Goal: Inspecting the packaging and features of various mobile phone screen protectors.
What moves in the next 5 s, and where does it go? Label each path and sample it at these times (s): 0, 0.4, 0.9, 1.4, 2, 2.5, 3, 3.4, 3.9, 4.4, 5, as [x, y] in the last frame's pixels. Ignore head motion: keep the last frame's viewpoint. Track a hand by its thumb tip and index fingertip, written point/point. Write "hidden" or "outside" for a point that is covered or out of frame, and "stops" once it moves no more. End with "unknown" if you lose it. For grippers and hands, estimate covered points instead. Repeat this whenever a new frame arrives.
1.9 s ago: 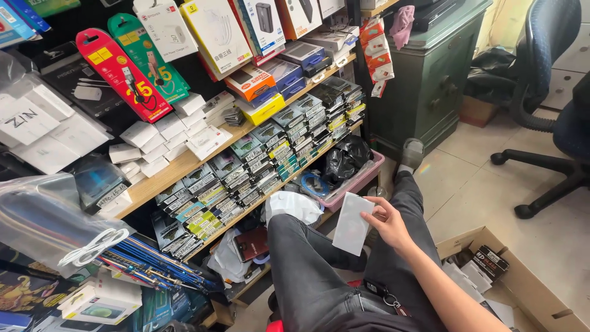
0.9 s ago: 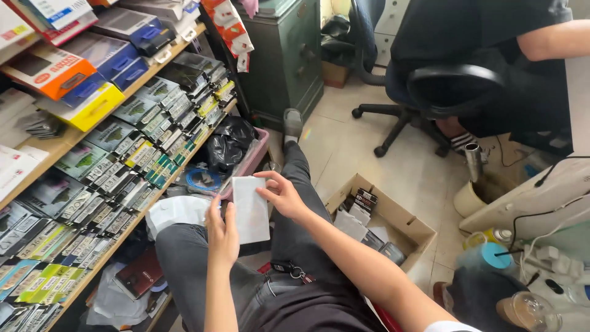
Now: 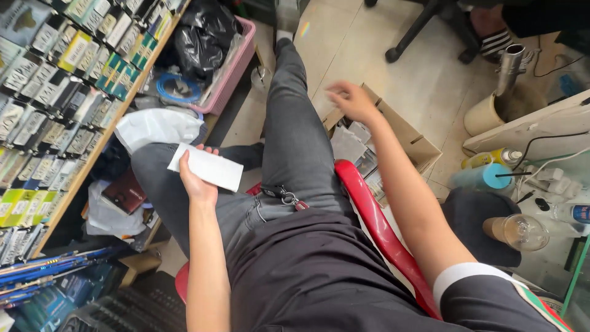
single white screen protector sleeve: [206, 167] [215, 165] [222, 160] [231, 157] [236, 157] [231, 168] [219, 192] [225, 190] [234, 203] hidden hidden
stack of white screen protector sleeves: [348, 144] [348, 144] [348, 144] [342, 138] [343, 130] [339, 80] [210, 147] [209, 151] [212, 177] [212, 196] [222, 190]
left hand: [188, 148]/[203, 144] [203, 146]/[214, 143] [212, 142]/[223, 142] [225, 139]/[235, 142] [232, 140]/[243, 142] [225, 148]/[239, 148] [184, 154]/[215, 147] [185, 155]/[206, 148] [192, 156]/[218, 144] [221, 155]/[241, 148] [245, 158]/[249, 146]
right hand: [329, 95]/[328, 90] [370, 152]/[378, 152] [353, 149]/[368, 149] [344, 148]/[362, 153] [346, 144]/[359, 143] [354, 87]/[362, 78] [227, 122]/[237, 116] [223, 125]/[234, 116] [222, 144]/[229, 138] [222, 146]/[220, 105] [227, 135]/[213, 136]

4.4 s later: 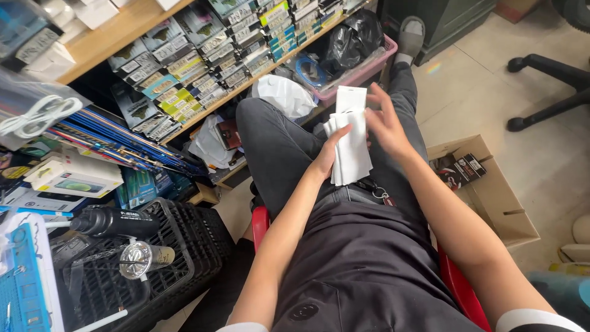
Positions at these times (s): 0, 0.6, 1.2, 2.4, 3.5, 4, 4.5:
stack of white screen protector sleeves: [349, 143] [350, 146] [338, 145] [321, 144] [313, 143] [309, 130] [302, 122]
black HD glass screen protector box: [463, 172] [463, 172] [456, 174] [438, 119] [390, 148] [378, 137] [356, 139]
left hand: [353, 123]/[364, 127] [364, 137]/[367, 130] [342, 119]/[356, 130] [311, 122]/[322, 129] [295, 118]/[292, 124] [280, 108]/[302, 105] [273, 106]/[298, 100]
right hand: [361, 115]/[373, 84] [368, 108]/[353, 106] [466, 167]/[478, 169] [393, 121]/[405, 121] [345, 176]/[346, 149] [347, 154]/[350, 113] [330, 156]/[334, 108]

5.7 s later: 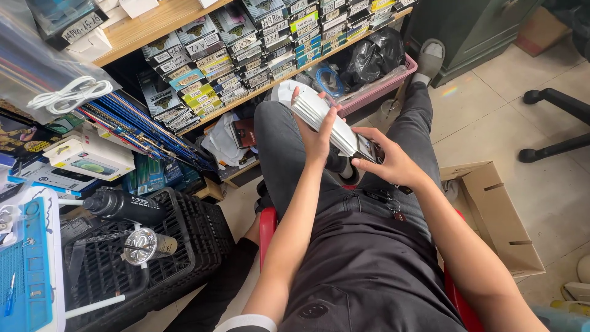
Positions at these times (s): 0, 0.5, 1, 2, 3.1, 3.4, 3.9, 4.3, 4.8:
stack of white screen protector sleeves: [324, 122] [333, 116] [337, 115] hidden hidden hidden hidden hidden hidden
black HD glass screen protector box: [376, 157] [381, 154] [381, 153] [391, 126] [391, 132] [389, 128] [367, 134] [390, 137] [393, 132]
left hand: [336, 110]/[297, 90] [360, 133]/[306, 86] [364, 136]/[313, 85] [375, 123]/[380, 111] [379, 130]/[387, 120] [362, 117]/[375, 113] [363, 127]/[360, 115] [384, 144]/[388, 118] [355, 111]/[366, 125]
right hand: [352, 161]/[353, 125] [357, 155]/[357, 120] [357, 153]/[358, 119] [367, 141]/[398, 101] [365, 144]/[388, 115] [365, 143]/[400, 99] [358, 161]/[377, 109] [377, 142]/[382, 129] [384, 134]/[387, 118]

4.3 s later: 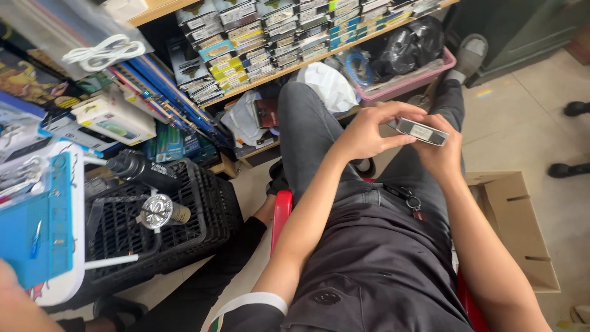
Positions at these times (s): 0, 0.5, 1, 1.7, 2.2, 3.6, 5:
black HD glass screen protector box: [420, 132] [425, 126] [411, 114] [422, 124] [395, 119] [188, 74] hidden
left hand: [415, 138]/[424, 110] [389, 100]/[397, 117] [426, 130]/[403, 119] [403, 145]/[426, 134] [383, 120]/[375, 125] [176, 94]/[180, 102] [370, 143]/[367, 141]
right hand: [404, 136]/[412, 123] [413, 128]/[420, 111] [417, 132]/[419, 103] [437, 118]/[420, 125] [409, 124]/[401, 124] [401, 133]/[388, 135] [474, 238]/[474, 241]

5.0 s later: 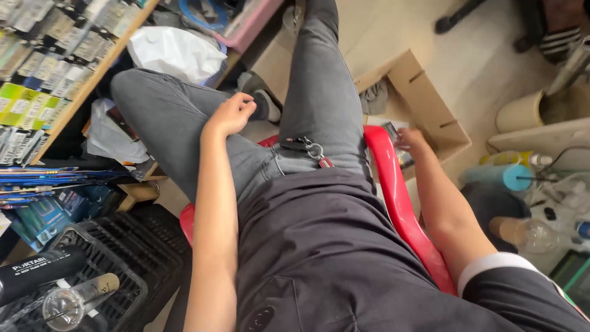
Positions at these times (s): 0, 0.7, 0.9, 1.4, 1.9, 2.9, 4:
light blue and black screen protector box: [402, 152] [398, 157] [402, 157] [399, 130] [374, 21] [267, 71] [267, 60]
left hand: [252, 102]/[250, 100] [252, 100]/[253, 98] [253, 99]/[253, 97] [250, 100]/[250, 97] [242, 83]/[255, 89] [228, 78]/[233, 79] [215, 73]/[229, 74]
right hand: [397, 129]/[398, 131] [396, 148]/[413, 143] [403, 145]/[412, 142] [401, 114]/[408, 111] outside/[400, 2] [289, 33]/[293, 36] [286, 23]/[288, 33]

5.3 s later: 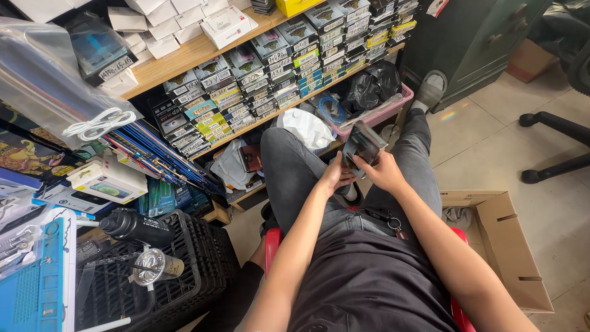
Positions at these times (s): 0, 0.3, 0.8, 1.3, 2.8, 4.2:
light blue and black screen protector box: [363, 148] [365, 145] [369, 141] [365, 144] [373, 145] [386, 147]
left hand: [341, 153]/[351, 165] [342, 153]/[348, 162] [344, 155]/[348, 160] [345, 158]/[351, 166] [345, 152]/[354, 161] [359, 161]/[360, 163]
right hand: [355, 158]/[358, 152] [357, 155]/[360, 151] [364, 149]/[367, 146] [360, 150]/[364, 150] [350, 156]/[353, 146] [390, 136]/[376, 137]

